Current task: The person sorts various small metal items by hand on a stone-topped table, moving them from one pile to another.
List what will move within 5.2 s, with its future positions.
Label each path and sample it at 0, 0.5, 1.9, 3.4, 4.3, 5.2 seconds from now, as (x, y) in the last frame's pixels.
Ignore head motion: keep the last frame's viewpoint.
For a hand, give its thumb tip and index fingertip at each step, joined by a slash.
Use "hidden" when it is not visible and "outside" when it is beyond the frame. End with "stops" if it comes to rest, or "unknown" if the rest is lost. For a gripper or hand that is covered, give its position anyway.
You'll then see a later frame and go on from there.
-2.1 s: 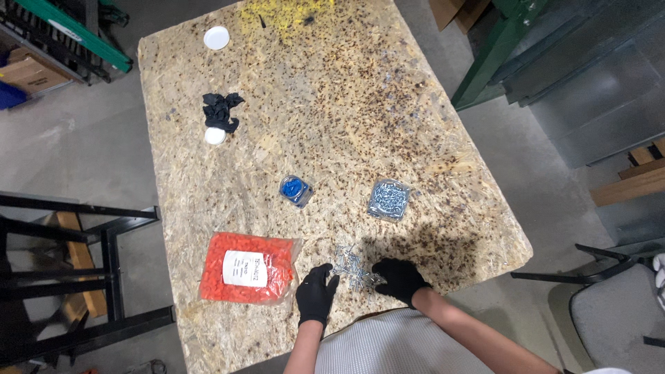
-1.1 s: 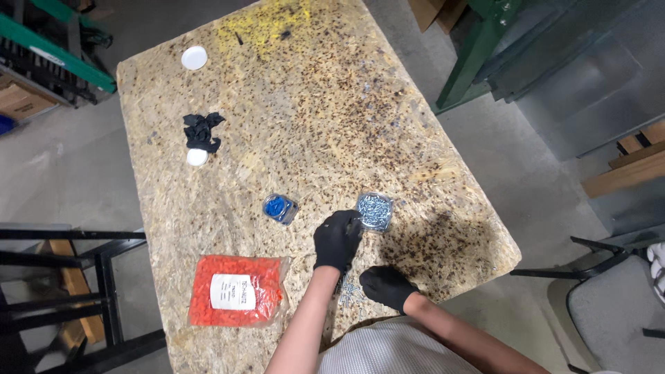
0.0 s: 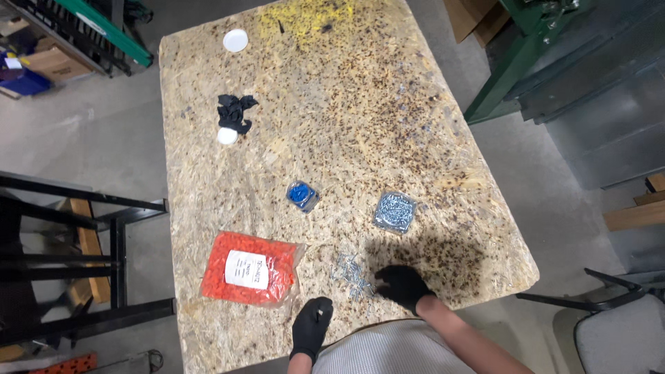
right hand: (377, 285)/(372, 274) (388, 289)/(376, 279) (379, 224)/(371, 223) (356, 259)/(350, 252) (363, 241)/(359, 238) (372, 223)/(372, 231)

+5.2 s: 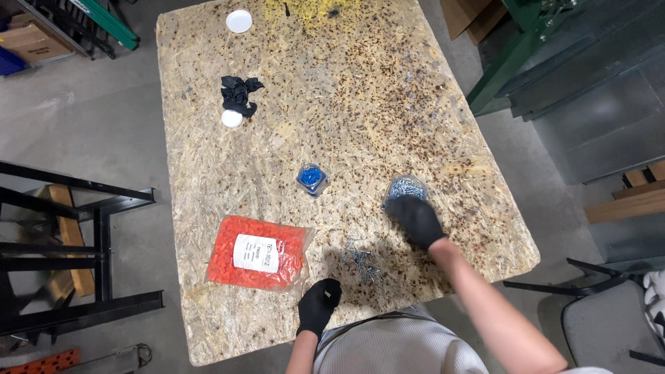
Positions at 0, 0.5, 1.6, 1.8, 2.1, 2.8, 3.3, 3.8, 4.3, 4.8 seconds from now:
right hand: (389, 204)/(388, 212) (371, 252)/(372, 256) (359, 237)/(349, 229) (352, 243)/(344, 239) (357, 243)/(355, 244) (399, 196)/(402, 200) (365, 227)/(369, 230) (356, 256)/(352, 255) (362, 250)/(356, 246) (409, 192)/(404, 189)

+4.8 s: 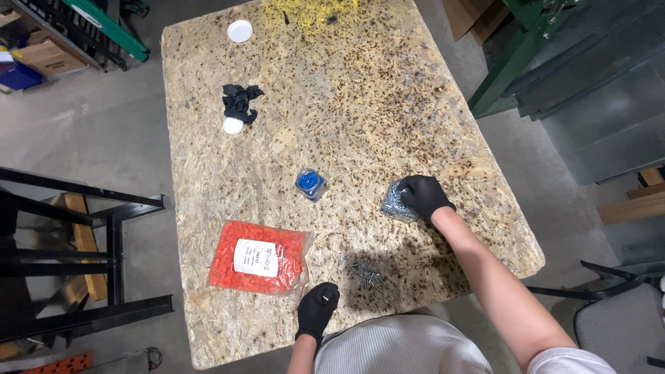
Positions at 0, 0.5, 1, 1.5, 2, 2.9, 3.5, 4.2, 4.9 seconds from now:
left hand: (335, 292)/(335, 289) (335, 293)/(336, 289) (336, 292)/(337, 290) (336, 291)/(337, 289) (336, 291)/(337, 289) (337, 291)/(336, 288) (371, 272)/(360, 249) (356, 281)/(352, 267) (352, 274)/(350, 267)
right hand: (406, 195)/(401, 193) (407, 194)/(402, 186) (406, 198)/(402, 194) (406, 200)/(403, 198) (407, 202)/(402, 202) (366, 260)/(361, 255) (374, 262)/(369, 248) (380, 224)/(377, 220) (389, 206)/(389, 211)

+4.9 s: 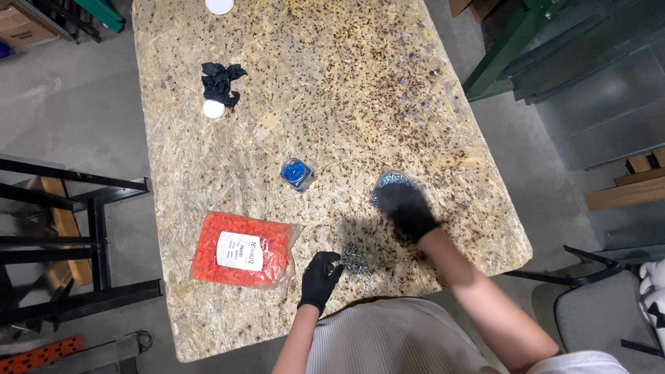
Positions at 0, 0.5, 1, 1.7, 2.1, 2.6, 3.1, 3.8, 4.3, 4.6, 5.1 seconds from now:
right hand: (380, 197)/(380, 203) (351, 251)/(348, 241) (368, 215)/(371, 207) (363, 242)/(358, 234) (369, 239)/(361, 234) (396, 193)/(394, 194) (374, 206)/(378, 213) (357, 249)/(352, 253) (378, 200)/(374, 207) (393, 189)/(388, 189) (388, 187)/(384, 186)

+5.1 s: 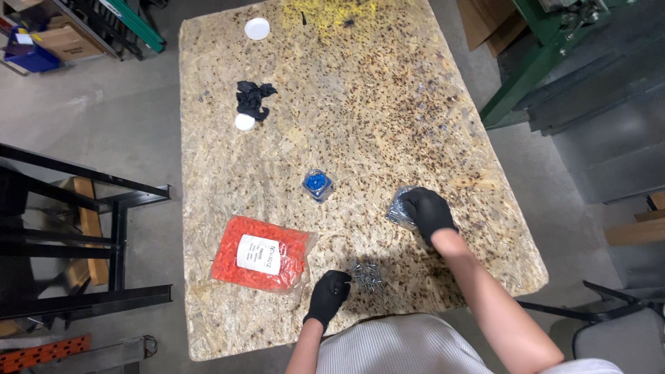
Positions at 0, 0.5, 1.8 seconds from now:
right hand: (405, 203)/(400, 202) (375, 268)/(365, 264) (410, 206)/(405, 200)

